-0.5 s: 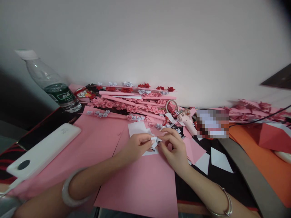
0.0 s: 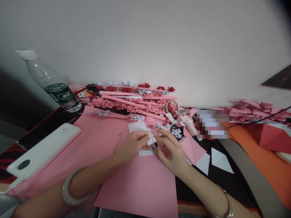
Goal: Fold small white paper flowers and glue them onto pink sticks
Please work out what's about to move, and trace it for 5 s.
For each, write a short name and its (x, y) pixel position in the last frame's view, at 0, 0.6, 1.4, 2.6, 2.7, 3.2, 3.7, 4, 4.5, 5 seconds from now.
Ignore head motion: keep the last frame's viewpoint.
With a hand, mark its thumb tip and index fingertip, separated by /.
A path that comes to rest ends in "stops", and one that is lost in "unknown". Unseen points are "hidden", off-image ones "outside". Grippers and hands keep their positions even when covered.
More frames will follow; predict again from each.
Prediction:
small folded white paper: (152, 139) (152, 139) (154, 144) (155, 142) (155, 142) (154, 143) (155, 141) (154, 143) stops
left hand: (153, 136)/(157, 138) (155, 137)/(156, 139) (157, 145)/(156, 139) (153, 143)/(158, 138) (152, 143)/(158, 138) (149, 144)/(158, 138) (153, 135)/(157, 144) (154, 139)/(154, 152) (157, 143)/(153, 154) (156, 145)/(151, 156)
right hand: (160, 147)/(154, 138) (163, 146)/(156, 136) (160, 142)/(165, 151) (160, 147)/(159, 151) (160, 147)/(159, 151) (157, 149)/(157, 154) (162, 142)/(162, 149) (160, 144)/(159, 150) (160, 143)/(160, 150) (160, 144)/(160, 152)

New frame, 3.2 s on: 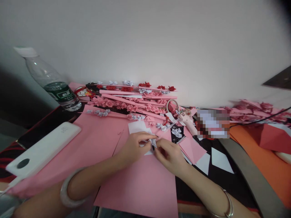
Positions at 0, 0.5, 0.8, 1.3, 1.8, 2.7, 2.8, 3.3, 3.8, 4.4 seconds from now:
left hand: (150, 143)/(159, 138) (153, 135)/(157, 143) (155, 138)/(154, 152) (157, 143)/(153, 153) (156, 144)/(151, 156) (157, 146)/(157, 158) (158, 144)/(157, 155) (157, 143)/(158, 148) (156, 141)/(158, 146) (156, 140)/(158, 145)
right hand: (157, 149)/(157, 153) (162, 141)/(162, 148) (160, 143)/(159, 149) (160, 143)/(160, 150) (160, 144)/(161, 152) (159, 144)/(161, 152) (160, 143)/(163, 152) (162, 141)/(162, 145) (162, 141)/(160, 140) (161, 141)/(161, 145)

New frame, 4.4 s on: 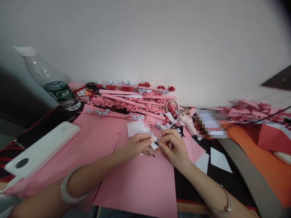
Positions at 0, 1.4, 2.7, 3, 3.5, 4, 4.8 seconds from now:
left hand: (156, 140)/(157, 145) (156, 142)/(158, 147) (158, 147)/(158, 151) (157, 146)/(159, 151) (157, 147)/(158, 152) (156, 145)/(154, 154) (156, 140)/(156, 146)

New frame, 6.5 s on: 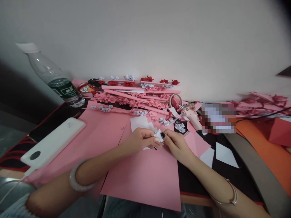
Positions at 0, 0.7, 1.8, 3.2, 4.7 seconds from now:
small folded white paper: (159, 136) (158, 137) (157, 139) (156, 139) (159, 144)
left hand: (160, 139)/(160, 143) (161, 139)/(159, 144) (161, 143)/(160, 141) (159, 139)/(157, 142) (160, 151)/(160, 154)
right hand: (163, 135)/(166, 144) (163, 138)/(166, 145) (164, 136)/(164, 141) (162, 143)/(161, 147) (158, 145)/(162, 149)

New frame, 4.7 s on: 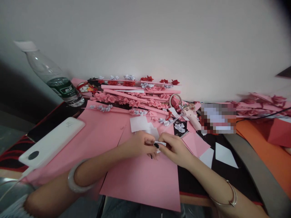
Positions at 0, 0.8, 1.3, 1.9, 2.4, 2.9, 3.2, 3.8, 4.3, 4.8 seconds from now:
small folded white paper: (159, 144) (157, 147) (155, 140) (160, 135) (157, 132) (156, 133) (156, 133) (155, 133) stops
left hand: (160, 151)/(160, 154) (162, 153)/(159, 155) (153, 144)/(149, 148) (156, 144)/(156, 142) (156, 133)/(159, 139) (157, 132)/(158, 140) (157, 132)/(157, 140) (157, 131)/(158, 138) (156, 131)/(158, 136) (154, 130)/(157, 135)
right hand: (158, 145)/(161, 149) (159, 144)/(162, 152) (166, 137)/(168, 142) (164, 138)/(161, 141) (163, 137)/(162, 142) (166, 136)/(157, 127) (166, 136)/(158, 125) (167, 137)/(158, 132) (164, 139)/(157, 136) (166, 142)/(156, 136)

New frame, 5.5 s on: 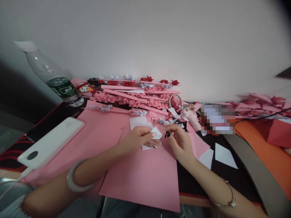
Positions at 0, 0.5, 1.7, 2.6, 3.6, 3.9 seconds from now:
left hand: (158, 134)/(158, 139) (159, 137)/(161, 141) (159, 141)/(161, 146) (157, 136)/(160, 139) (157, 133)/(157, 140) (156, 134)/(157, 141)
right hand: (168, 134)/(165, 132) (162, 136)/(165, 145) (166, 134)/(166, 139) (164, 138)/(156, 128) (162, 139)/(155, 128) (161, 140)/(154, 128)

